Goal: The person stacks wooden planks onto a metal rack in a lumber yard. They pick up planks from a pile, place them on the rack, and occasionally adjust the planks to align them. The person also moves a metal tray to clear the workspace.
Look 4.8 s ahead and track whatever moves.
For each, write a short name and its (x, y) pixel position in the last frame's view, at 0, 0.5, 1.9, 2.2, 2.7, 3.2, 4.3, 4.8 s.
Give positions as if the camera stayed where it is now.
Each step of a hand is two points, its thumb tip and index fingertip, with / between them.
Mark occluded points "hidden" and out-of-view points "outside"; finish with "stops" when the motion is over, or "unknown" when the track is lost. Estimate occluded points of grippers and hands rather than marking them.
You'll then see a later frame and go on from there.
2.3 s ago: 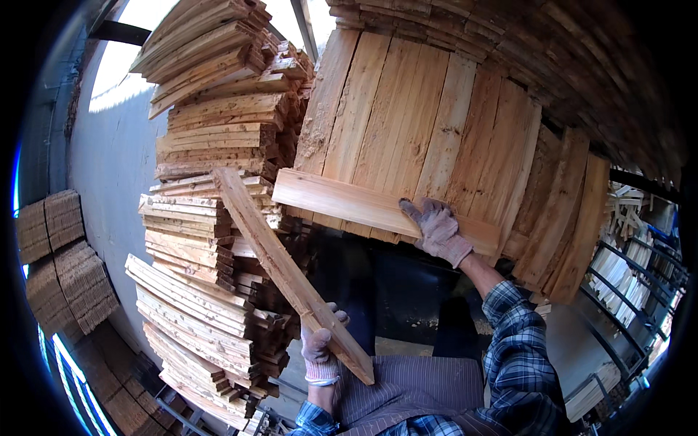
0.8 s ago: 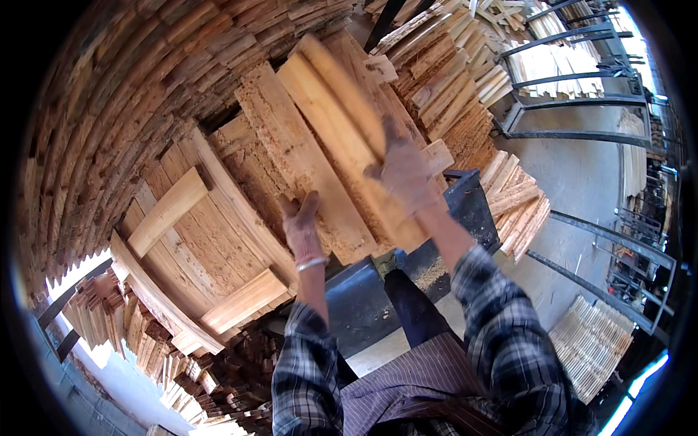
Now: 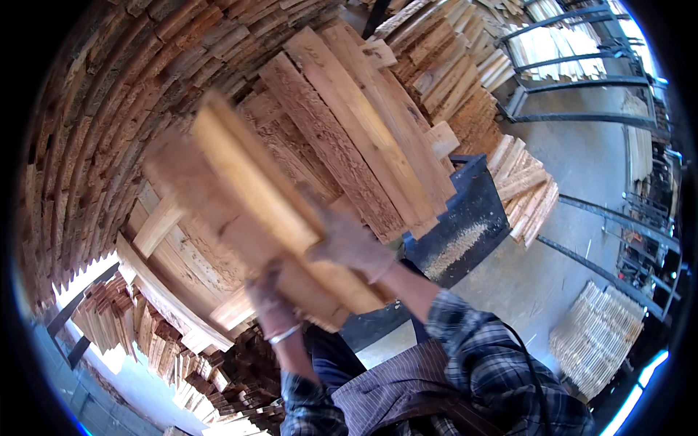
rough narrow plank: (234, 234) (169, 297) stops
yellowish plank: (278, 207) hidden hidden hidden hidden hidden (210, 283) (211, 269)
wide rough plank: (330, 147) (330, 147) (302, 171) (287, 179) stops
knotty tan plank: (354, 131) (354, 131) (329, 147) (321, 148) stops
smooth tan plank: (371, 114) (387, 125) (361, 129) (344, 125) (354, 133) stops
golden plank: hidden hidden (350, 49) (350, 49) (350, 49) hidden (372, 118) (408, 107)
left hand: (271, 261)/(272, 253) (254, 248)/(232, 235) (270, 227)/(230, 224) (268, 225)/(233, 224) (279, 222)/(238, 220) (282, 218)/(239, 215) (210, 305)/(191, 308) (208, 305)/(202, 308)
right hand: (312, 245)/(306, 179) (382, 141)/(410, 93) (371, 139)/(377, 123) (352, 134)/(365, 114) (373, 75)/(374, 74) (404, 106)/(406, 81) (394, 131)/(391, 121) (411, 98)/(409, 90)

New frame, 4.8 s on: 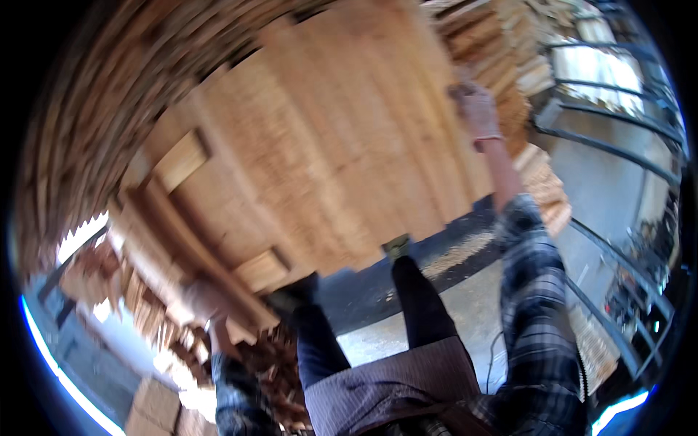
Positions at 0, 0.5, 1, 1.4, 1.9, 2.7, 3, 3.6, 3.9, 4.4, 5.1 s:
yellowish plank: (202, 245) (201, 243) (216, 195) (442, 230) (407, 238) (392, 215) (385, 204) (369, 217) stops
reddish-brown plank: (191, 267) (188, 258) (187, 256) (185, 260) (182, 262) (182, 262) (184, 261) (183, 265) (250, 225) (312, 82) (289, 71)
left hand: (196, 279)/(189, 281) (205, 266)/(197, 267) (201, 264)/(198, 268) (195, 269)/(192, 271) (193, 267)/(190, 271) (194, 266)/(187, 272) (200, 265)/(193, 270) (199, 270)/(195, 272) (273, 241)/(265, 224) (237, 236)/(208, 231) (235, 234)/(207, 227)
right hand: (452, 94)/(452, 84) (214, 259)/(219, 223) (235, 225)/(230, 180) (414, 241)/(458, 209) (411, 220)/(421, 214) (406, 211)/(423, 156) (393, 200)/(357, 186) (355, 230)/(332, 201) (222, 246)/(241, 180) (335, 83)/(301, 66) (327, 61)/(289, 51)

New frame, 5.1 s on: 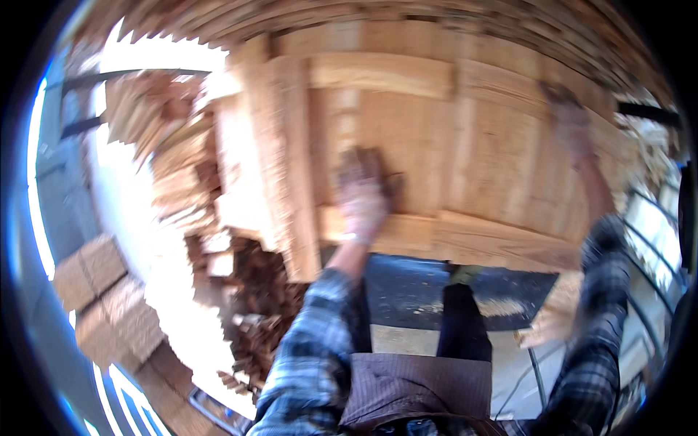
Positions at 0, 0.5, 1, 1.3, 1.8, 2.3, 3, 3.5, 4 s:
straight-grained plank: (266, 153) (265, 153) (258, 154) (240, 147) (236, 151) (239, 155) (232, 162) stops
rough narrow plank: (296, 169) (288, 175) (274, 152) (256, 147) (253, 146) (256, 151) (251, 161) stops
bunch of pale planks: hidden (165, 273) (165, 273) (165, 273) (165, 273) (165, 273) (165, 273) (165, 273) (207, 367)
left hand: (394, 178)/(366, 151) (260, 173)/(250, 165) (266, 166)/(261, 155) (236, 163)/(236, 156) (232, 170)/(232, 160) (231, 164)/(229, 157) (287, 373)/(288, 366) (248, 384)/(248, 393) (247, 387)/(234, 389)
right hand: (560, 114)/(542, 83) (314, 176)/(328, 153) (307, 140)/(312, 112) (280, 139)/(288, 121) (278, 140)/(290, 113) (273, 139)/(289, 111) (282, 290)/(275, 253) (225, 361)/(215, 339) (223, 376)/(228, 365)

